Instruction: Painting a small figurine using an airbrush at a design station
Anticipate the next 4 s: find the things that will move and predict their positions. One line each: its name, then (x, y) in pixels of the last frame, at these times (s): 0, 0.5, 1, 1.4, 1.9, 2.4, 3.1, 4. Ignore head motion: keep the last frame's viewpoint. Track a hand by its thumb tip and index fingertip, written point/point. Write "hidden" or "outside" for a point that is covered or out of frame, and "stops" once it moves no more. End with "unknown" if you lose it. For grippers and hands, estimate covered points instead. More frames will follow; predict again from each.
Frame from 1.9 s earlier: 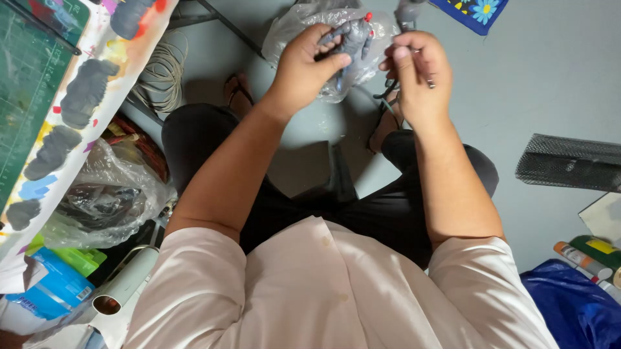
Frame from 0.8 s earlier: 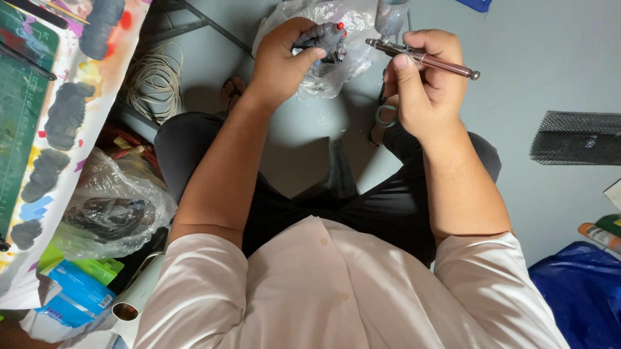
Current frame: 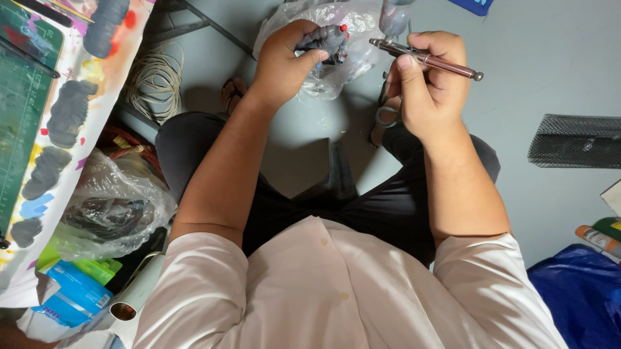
grey-blue action figurine with red neck peg: (328, 41) (327, 41) (325, 43) (325, 49) (327, 50) (326, 50) (340, 42) (353, 61)
red and chrome airbrush with paint cup: (422, 58) (421, 58) (425, 59) (419, 67) (419, 67) (419, 65) (414, 41) (404, 36)
left hand: (322, 56)/(320, 39) (322, 56)/(320, 40) (321, 55)/(319, 43) (292, 52)/(316, 39) (300, 37)/(317, 40) (295, 42)/(317, 40) (331, 60)/(330, 28) (342, 75)/(350, 39)
right hand: (407, 58)/(416, 47) (405, 59)/(415, 48) (408, 60)/(419, 49) (402, 68)/(411, 55) (403, 67)/(412, 56) (402, 66)/(410, 53) (403, 37)/(395, 31) (373, 44)/(387, 33)

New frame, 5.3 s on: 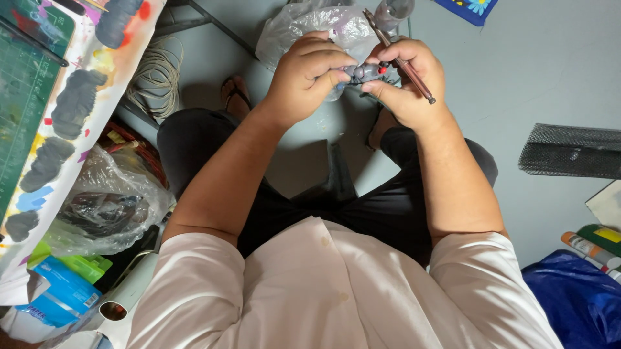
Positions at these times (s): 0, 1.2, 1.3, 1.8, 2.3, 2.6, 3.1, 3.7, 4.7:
grey-blue action figurine with red neck peg: (357, 75) (370, 78) (374, 70) (347, 40) (349, 42) (350, 44) (350, 43) (350, 43) (354, 37)
red and chrome airbrush with paint cup: (398, 57) (412, 45) (415, 38) (433, 47) (423, 63) (421, 64) (426, 59) (423, 60) (432, 47)
left hand: (350, 72)/(354, 66) (353, 78)/(345, 39) (356, 78)/(357, 70) (339, 61)/(341, 55) (340, 65)/(340, 61) (340, 66)/(343, 62) (341, 66)/(342, 64) (342, 68)/(341, 66) (343, 65)/(348, 68)
right hand: (362, 86)/(384, 59) (377, 81)/(400, 46) (379, 72)/(406, 38) (423, 47)/(433, 37) (410, 61)/(416, 45) (406, 63)/(416, 50) (412, 59)/(422, 46) (410, 59)/(418, 48) (419, 39)/(415, 29)

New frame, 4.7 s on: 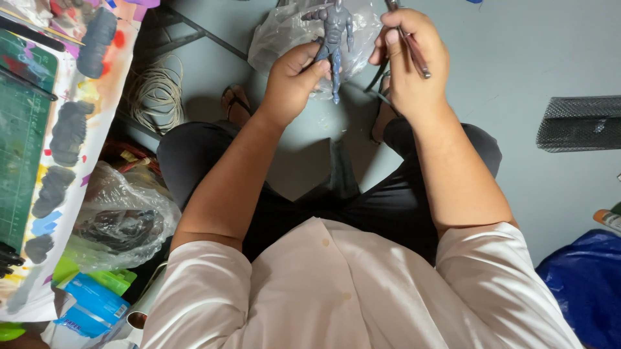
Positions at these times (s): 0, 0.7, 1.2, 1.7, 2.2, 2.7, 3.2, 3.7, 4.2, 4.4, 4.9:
grey-blue action figurine with red neck peg: (333, 36) (338, 51) (334, 55) (328, 52) (320, 42) (318, 41) (319, 42) (320, 42) (320, 42) (319, 43) (324, 46)
red and chrome airbrush with paint cup: (408, 37) (384, 38) (383, 48) (384, 57) (400, 59) (399, 56) (400, 53) (398, 53) (396, 52) (398, 51) (392, 31)
left hand: (325, 65)/(331, 67) (336, 70)/(343, 67) (329, 67)/(337, 76) (325, 64)/(334, 69) (315, 55)/(317, 51) (314, 53)/(314, 56) (315, 55)/(316, 55) (317, 55)/(316, 58) (317, 55)/(317, 56) (315, 54)/(313, 62) (322, 58)/(327, 59)
right hand: (392, 31)/(388, 20) (352, 51)/(372, 40) (350, 54)/(365, 49) (352, 55)/(363, 43) (386, 57)/(390, 39) (385, 55)/(392, 45) (386, 54)/(394, 43) (385, 54)/(392, 43) (381, 53)/(390, 42) (385, 48)/(388, 35) (360, 45)/(373, 25)

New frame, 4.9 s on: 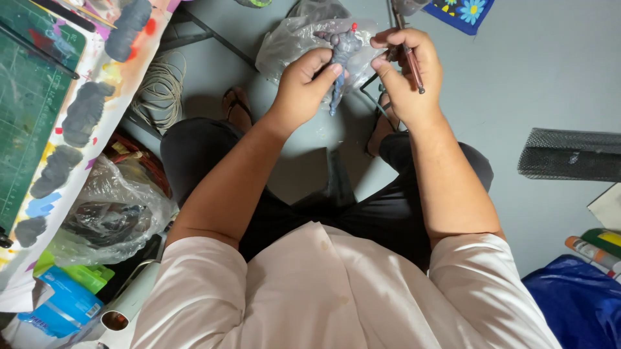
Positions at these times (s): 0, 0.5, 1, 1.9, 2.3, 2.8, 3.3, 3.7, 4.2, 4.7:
grey-blue action figurine with red neck peg: (341, 56) (347, 60) (339, 72) (338, 69) (339, 54) (341, 59) (344, 61) (343, 61) (342, 59) (343, 66)
red and chrome airbrush with paint cup: (408, 49) (400, 53) (399, 74) (404, 67) (407, 52) (388, 59) (381, 63) (380, 63) (390, 59) (396, 56)
left hand: (337, 68)/(342, 69) (343, 74)/(344, 67) (331, 79)/(331, 72) (332, 79)/(333, 68) (333, 66)/(340, 67) (339, 70)/(346, 72) (341, 73)/(339, 69) (339, 73)/(333, 67) (339, 70)/(332, 59) (338, 78)/(337, 77)
right hand: (376, 59)/(391, 42) (378, 55)/(383, 45) (387, 74)/(388, 60) (391, 67)/(396, 54) (391, 52)/(390, 50) (365, 58)/(374, 58) (357, 67)/(367, 66) (358, 68)/(370, 65) (372, 71)/(380, 58) (376, 72)/(383, 57)

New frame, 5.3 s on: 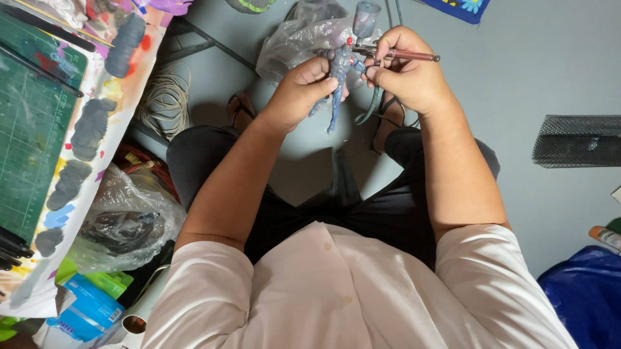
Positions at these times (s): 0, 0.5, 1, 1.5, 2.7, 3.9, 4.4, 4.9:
red and chrome airbrush with paint cup: (393, 53) (382, 62) (384, 53) (385, 53) (383, 51) (377, 55) (376, 53) (379, 50)
left hand: (336, 82)/(341, 81) (332, 66)/(333, 62) (342, 75)/(348, 76) (339, 76)/(348, 76) (345, 82)/(342, 76) (329, 67)/(336, 67) (327, 68)/(336, 72) (329, 67)/(337, 73)
right hand: (370, 72)/(382, 58) (362, 75)/(370, 65) (360, 66)/(376, 53) (360, 66)/(375, 54) (353, 66)/(375, 51) (353, 67)/(370, 55) (350, 68)/(370, 55) (353, 65)/(375, 52)

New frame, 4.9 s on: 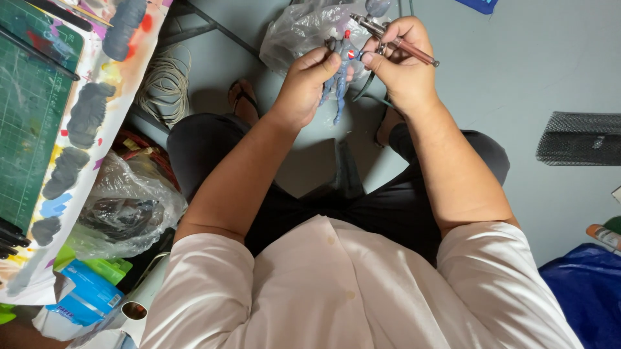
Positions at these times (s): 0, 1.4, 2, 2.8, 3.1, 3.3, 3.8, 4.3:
grey-blue action figurine with red neck peg: (343, 62) (327, 38) stops
red and chrome airbrush with paint cup: (392, 40) (417, 55) stops
left hand: (338, 57)/(346, 63) (330, 48)/(325, 33) stops
right hand: (363, 55)/(387, 41) (401, 53)/(410, 42) stops

